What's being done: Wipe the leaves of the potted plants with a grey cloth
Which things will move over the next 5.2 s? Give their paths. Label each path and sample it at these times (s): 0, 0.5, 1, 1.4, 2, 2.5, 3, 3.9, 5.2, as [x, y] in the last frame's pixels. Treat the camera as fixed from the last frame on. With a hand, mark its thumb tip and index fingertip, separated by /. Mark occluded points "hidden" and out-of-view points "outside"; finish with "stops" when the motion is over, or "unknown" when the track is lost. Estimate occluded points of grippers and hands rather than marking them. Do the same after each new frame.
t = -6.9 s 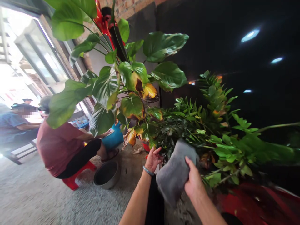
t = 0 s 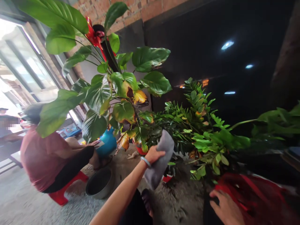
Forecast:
grey cloth: [160, 159] [161, 175] [151, 153] [179, 165] [176, 142] [174, 148] [166, 159] [168, 182] [156, 159]
left hand: [165, 155]/[165, 153] [167, 170]/[168, 168] [154, 147]/[155, 145] [187, 157]/[184, 154] [177, 138]/[175, 137] [178, 143]/[176, 140] [169, 152]/[169, 149] [174, 172]/[172, 169] [159, 151]/[159, 150]
right hand: [211, 203]/[209, 203] [233, 150]/[231, 155] [202, 147]/[204, 150] [201, 152]/[201, 152] [202, 152]/[202, 152] [202, 153]/[203, 153] [202, 153]/[202, 154] [203, 153]/[203, 153] [204, 156]/[205, 157]

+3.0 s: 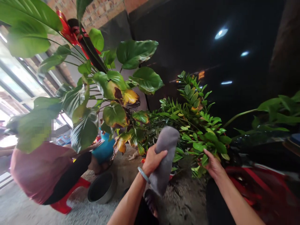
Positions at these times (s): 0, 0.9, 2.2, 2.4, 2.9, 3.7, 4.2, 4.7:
grey cloth: [164, 160] [166, 186] [152, 162] [158, 192] [154, 183] [144, 169] [151, 181] [162, 183]
left hand: [166, 152]/[166, 149] [172, 174]/[171, 170] [155, 154]/[155, 152] [165, 172]/[164, 170] [148, 158]/[152, 162] [139, 154]/[142, 156] [149, 163]/[152, 164] [160, 166]/[162, 165]

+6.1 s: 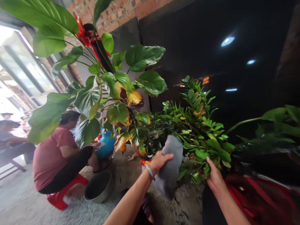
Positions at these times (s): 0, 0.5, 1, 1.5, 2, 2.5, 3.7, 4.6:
grey cloth: [170, 166] [167, 163] [166, 163] [157, 168] [149, 165] [150, 161] [167, 180] [174, 151]
left hand: [174, 155]/[172, 155] [173, 154]/[171, 154] [171, 155]/[168, 156] [161, 160]/[159, 159] [150, 155]/[148, 157] [150, 150]/[149, 153] [174, 162]/[172, 161] [177, 148]/[175, 146]

